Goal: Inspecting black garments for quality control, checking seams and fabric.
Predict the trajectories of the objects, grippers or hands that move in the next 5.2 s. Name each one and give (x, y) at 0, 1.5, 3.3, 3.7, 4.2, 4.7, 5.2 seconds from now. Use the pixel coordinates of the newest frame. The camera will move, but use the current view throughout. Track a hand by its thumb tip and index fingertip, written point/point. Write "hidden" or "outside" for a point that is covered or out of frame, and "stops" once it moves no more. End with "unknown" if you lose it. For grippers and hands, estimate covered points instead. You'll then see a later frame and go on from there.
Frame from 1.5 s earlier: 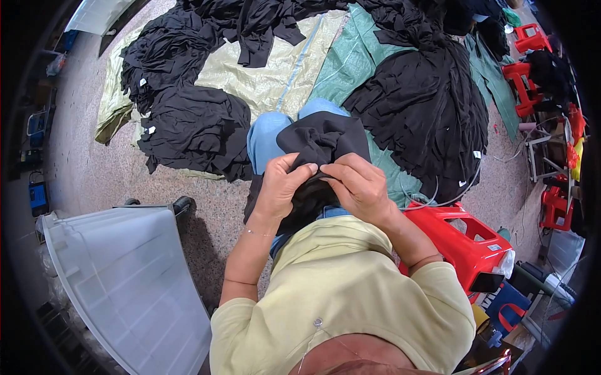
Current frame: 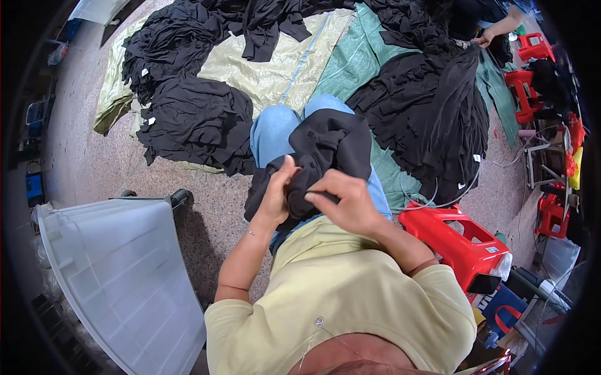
black buttoned garment: (315, 163) (312, 169) (308, 172) (307, 174) (310, 174) (312, 174) (307, 168)
left hand: (300, 161)/(310, 173) (319, 177)/(317, 182) (323, 194)/(314, 196) (317, 182)/(309, 195) (293, 167)/(321, 183) (308, 158)/(308, 166) (276, 143)/(286, 146)
right hand: (312, 196)/(315, 190) (334, 183)/(330, 176) (331, 182)/(334, 177) (322, 179)/(324, 184) (328, 180)/(329, 181) (322, 197)/(325, 194) (321, 199)/(325, 190)

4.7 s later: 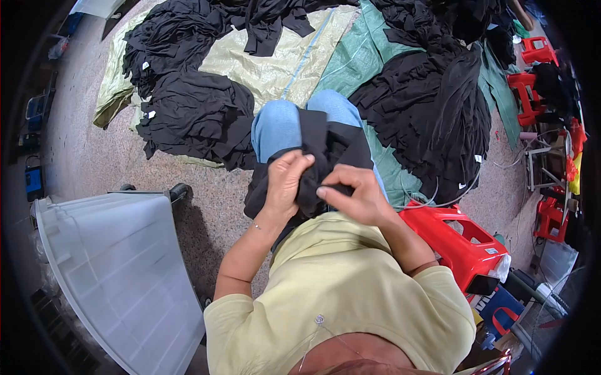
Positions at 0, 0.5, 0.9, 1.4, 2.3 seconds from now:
left hand: (309, 154)/(309, 162) (277, 138)/(287, 141) (302, 148)/(305, 148) (321, 170)/(319, 178) (325, 186)/(321, 179)
right hand: (323, 194)/(326, 191) (322, 196)/(327, 187) (333, 180)/(332, 175) (336, 187)/(335, 177) (338, 187)/(333, 178)

